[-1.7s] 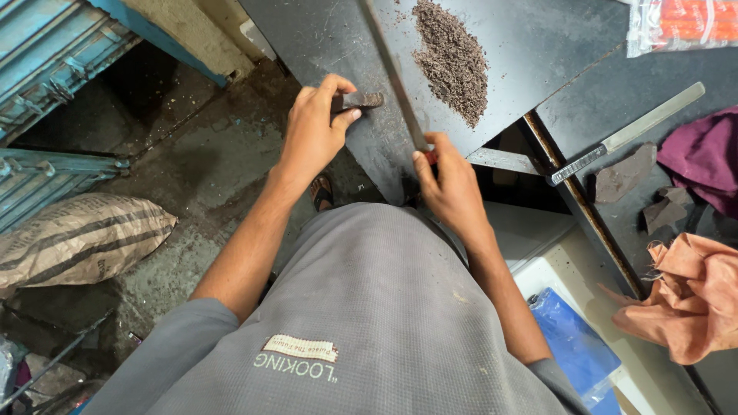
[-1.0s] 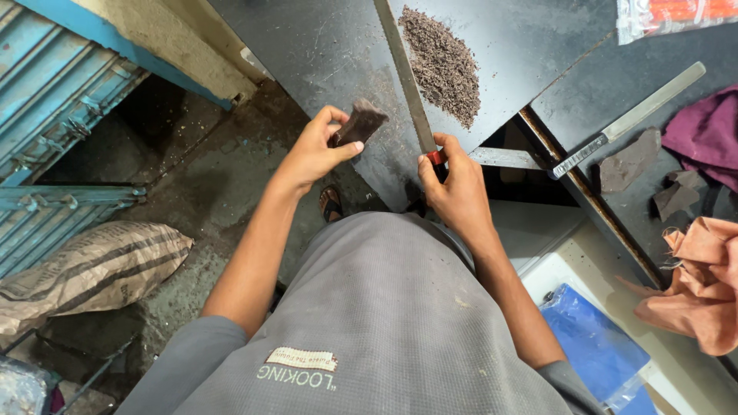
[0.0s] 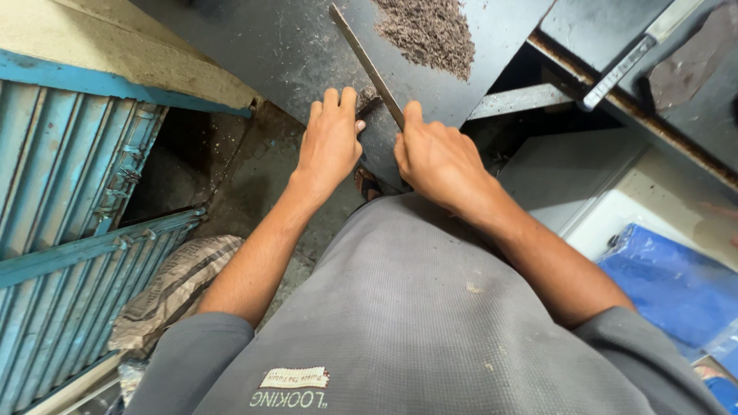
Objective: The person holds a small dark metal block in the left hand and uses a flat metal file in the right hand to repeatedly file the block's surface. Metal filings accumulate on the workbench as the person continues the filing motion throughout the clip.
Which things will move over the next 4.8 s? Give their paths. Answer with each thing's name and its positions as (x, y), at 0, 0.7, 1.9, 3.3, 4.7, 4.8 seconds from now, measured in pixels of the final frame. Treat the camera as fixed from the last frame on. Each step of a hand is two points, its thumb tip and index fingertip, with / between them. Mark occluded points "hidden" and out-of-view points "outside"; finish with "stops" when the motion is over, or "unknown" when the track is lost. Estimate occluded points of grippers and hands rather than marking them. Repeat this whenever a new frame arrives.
small dark brown block: (364, 106) (360, 104) (357, 104) stops
long flat metal blade with red handle: (375, 78) (368, 81) (355, 70) (348, 84) (361, 93) (363, 95)
left hand: (358, 124)/(351, 106) (347, 137)/(348, 106) (350, 129)/(344, 104) (346, 135)/(334, 105) stops
right hand: (400, 136)/(418, 129) (405, 155)/(402, 124) (394, 138)/(395, 116) (383, 145)/(376, 113) (377, 141)/(385, 115) (379, 144)/(387, 120)

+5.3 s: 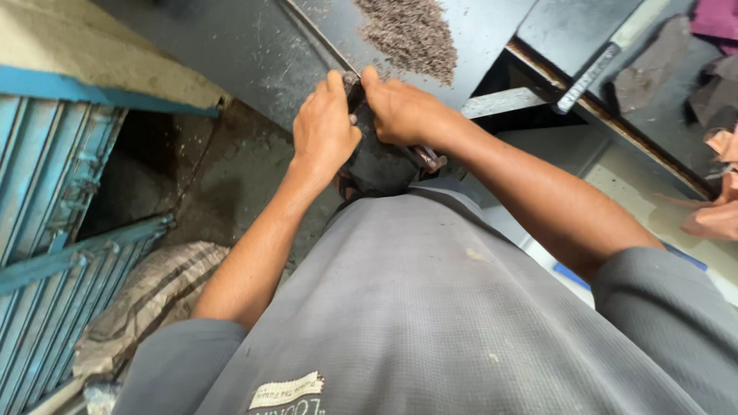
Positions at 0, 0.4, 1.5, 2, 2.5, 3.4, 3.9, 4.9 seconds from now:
small dark brown block: (352, 89) (353, 90) (357, 92) (370, 57) (348, 43) (283, 52) (296, 40) (324, 44)
long flat metal blade with red handle: (344, 62) (365, 78) (367, 83) (356, 24) outside (436, 89) (419, 92) (430, 26)
left hand: (350, 119)/(337, 90) (351, 119)/(337, 89) (362, 121)/(341, 93) (371, 89)/(352, 56) (358, 54)/(341, 48) (250, 51)/(280, 58) (269, 38)/(289, 56) (321, 47)/(314, 48)
right hand: (385, 119)/(377, 88) (374, 125)/(381, 100) (391, 135)/(392, 107) (410, 97)/(400, 57) (444, 44)/(464, 38) (472, 106)/(471, 95) (460, 105)/(458, 92) (462, 55)/(469, 49)

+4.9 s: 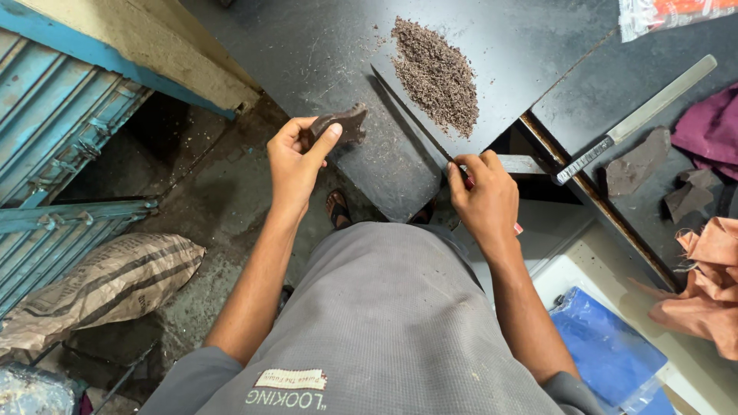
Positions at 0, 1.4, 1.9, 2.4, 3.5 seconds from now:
small dark brown block: (338, 126) (383, 137) (373, 145) (370, 153) (371, 133)
long flat metal blade with red handle: (429, 135) (438, 152) (430, 132) (406, 138) (398, 120)
left hand: (335, 128)/(329, 125) (382, 147)/(377, 121) (378, 148)/(359, 122) (367, 149)/(363, 142) (372, 141)/(356, 95)
right hand: (449, 166)/(456, 162) (453, 197)/(466, 184) (443, 191)/(460, 180) (429, 192)/(441, 184) (426, 169)/(438, 165)

